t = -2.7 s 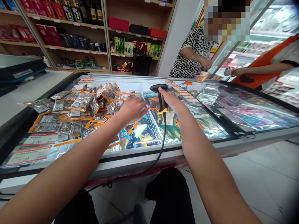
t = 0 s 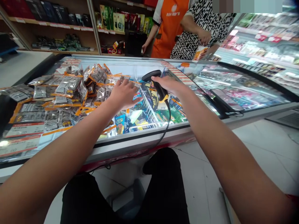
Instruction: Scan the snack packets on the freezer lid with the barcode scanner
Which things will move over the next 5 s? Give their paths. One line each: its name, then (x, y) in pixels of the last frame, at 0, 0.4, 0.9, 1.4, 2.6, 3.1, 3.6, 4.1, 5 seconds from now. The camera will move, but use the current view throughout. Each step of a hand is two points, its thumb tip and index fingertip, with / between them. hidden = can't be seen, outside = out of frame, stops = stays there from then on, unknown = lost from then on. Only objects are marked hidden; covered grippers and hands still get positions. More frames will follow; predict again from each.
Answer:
black barcode scanner: hidden (185, 93) (176, 85) (173, 107) (174, 107) (168, 97) (163, 89) (168, 105) (176, 92)
left hand: (143, 99)/(139, 92) (153, 111)/(153, 97) (152, 113)/(150, 101) (152, 115)/(150, 100) (152, 112)/(147, 98) (150, 105)/(136, 99) (150, 111)/(147, 96) (152, 107)/(145, 93) (147, 102)/(139, 92)

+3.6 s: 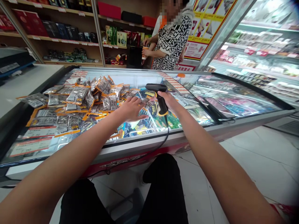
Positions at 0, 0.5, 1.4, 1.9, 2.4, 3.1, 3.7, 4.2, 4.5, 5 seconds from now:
black barcode scanner: (160, 97) (165, 111) (172, 100) (163, 103) (169, 113) (170, 105) (172, 98) (171, 111) (173, 109) (191, 111)
orange-edged snack packet: hidden hidden hidden (151, 103) (146, 100) (142, 99) (155, 104) (155, 104) (155, 104) hidden
left hand: (149, 116)/(146, 104) (150, 113)/(144, 101) (146, 109)/(139, 100) (149, 115)/(152, 106) (148, 114)/(148, 103) (146, 112)/(145, 103) (149, 116)/(151, 109) (149, 118)/(153, 113) (149, 118)/(154, 111) (148, 113)/(146, 104)
right hand: (155, 91)/(157, 95) (158, 106)/(162, 111) (169, 95)/(169, 101) (160, 96)/(159, 102) (163, 107)/(166, 113) unknown

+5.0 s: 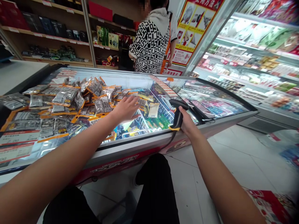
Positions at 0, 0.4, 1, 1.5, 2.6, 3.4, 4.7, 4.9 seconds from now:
black barcode scanner: (178, 113) (170, 111) (154, 105) (156, 111) (156, 111) (156, 111) (33, 114) (39, 114)
heap of orange-edged snack packets: (68, 103) (68, 103) (68, 103) (68, 103) (79, 101) (72, 100) (24, 98) (24, 98)
left hand: (140, 114)/(138, 106) (116, 77)/(120, 81) (46, 124)/(57, 139) (81, 139)/(59, 112) (48, 107)/(34, 97) (35, 109)/(30, 96) outside/(35, 118) outside/(43, 121)
right hand: (178, 105)/(174, 111) (168, 106)/(165, 110) (152, 108)/(162, 96) (116, 128)/(118, 105) (116, 102)/(122, 93) (116, 95)/(118, 87) (89, 105)/(98, 101) (85, 108)/(91, 107)

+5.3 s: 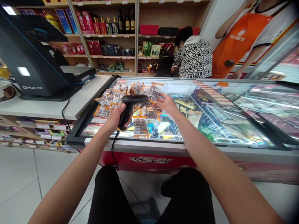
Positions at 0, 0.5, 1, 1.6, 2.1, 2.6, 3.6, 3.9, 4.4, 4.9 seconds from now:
black barcode scanner: (130, 108) (133, 111) (126, 110) (129, 112) (128, 111) (127, 111) (127, 110) (134, 116) (134, 117) (123, 107)
orange-edged snack packet: (154, 92) (155, 93) (183, 102) (182, 103) (182, 103) (182, 103) hidden hidden hidden hidden
orange-edged snack packet: hidden hidden hidden (159, 105) (158, 98) (162, 95) (181, 106) (181, 106) (181, 106) hidden
orange-edged snack packet: hidden hidden hidden hidden hidden hidden (155, 104) (163, 98) (159, 100) (177, 102)
left hand: (126, 104)/(131, 113) (132, 108)/(133, 117) (125, 107)/(130, 115) (126, 109)/(131, 118) (123, 108)/(131, 115) (123, 108)/(130, 116) (126, 108)/(130, 115) (132, 114)/(134, 124) (134, 115)/(134, 125) (120, 105)/(127, 112)
right hand: (151, 102)/(153, 97) (152, 102)/(156, 94) (183, 99)/(181, 99) (157, 108)/(163, 104) (154, 103)/(158, 97) (160, 100)/(165, 93) (151, 111)/(155, 102) (160, 99)/(162, 97) (155, 103)/(160, 100) (177, 99)/(184, 98)

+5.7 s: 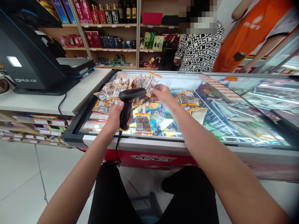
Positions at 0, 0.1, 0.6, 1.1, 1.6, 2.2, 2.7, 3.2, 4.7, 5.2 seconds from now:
black barcode scanner: (128, 103) (127, 104) (132, 108) (132, 108) (132, 108) (134, 108) (134, 108) (130, 105) (132, 107) (130, 105)
orange-edged snack packet: (151, 83) (151, 88) (150, 86) (179, 95) (188, 98) (188, 98) (188, 98) hidden hidden hidden
orange-edged snack packet: hidden hidden hidden (156, 93) (158, 97) (157, 85) (152, 86) (172, 95) hidden hidden
orange-edged snack packet: hidden hidden hidden hidden hidden hidden hidden hidden (164, 88) (174, 95)
left hand: (125, 101)/(130, 111) (124, 101)/(130, 112) (131, 105)/(132, 117) (131, 105)/(130, 115) (130, 105)/(132, 118) (132, 106)/(132, 117) (131, 105)/(132, 118) (126, 103)/(130, 115) (129, 104)/(131, 116) (126, 102)/(129, 115)
right hand: (147, 90)/(153, 91) (147, 93)/(153, 94) (147, 93)/(152, 94) (180, 92)/(187, 92) (157, 102)/(159, 99) (159, 86)/(160, 87) (152, 89)/(154, 89) (174, 93)/(177, 90) (169, 82)/(169, 78) (146, 104)/(147, 102)

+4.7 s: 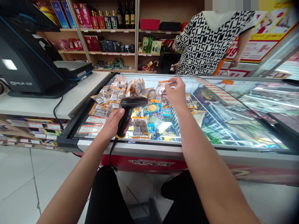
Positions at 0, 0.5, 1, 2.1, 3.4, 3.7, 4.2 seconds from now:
black barcode scanner: (129, 111) (126, 109) (126, 109) (127, 109) (127, 109) (124, 106) (121, 105)
orange-edged snack packet: (162, 91) (172, 98) (172, 98) (172, 98) hidden hidden hidden
orange-edged snack packet: (141, 128) (141, 128) (144, 122) (176, 107) hidden hidden hidden
orange-edged snack packet: hidden hidden hidden hidden (159, 89) (149, 92) (159, 86)
left hand: (126, 108)/(128, 120) (123, 106)/(126, 118) (123, 106)/(127, 118) (123, 106)/(126, 118) (124, 106)/(128, 119) (120, 104)/(124, 116) (116, 104)/(124, 113)
right hand: (167, 85)/(166, 81) (144, 107)/(145, 105) (145, 113)/(145, 111) (175, 91)/(176, 88) (157, 96)/(161, 92) (149, 102)/(150, 98) (160, 94)/(160, 91)

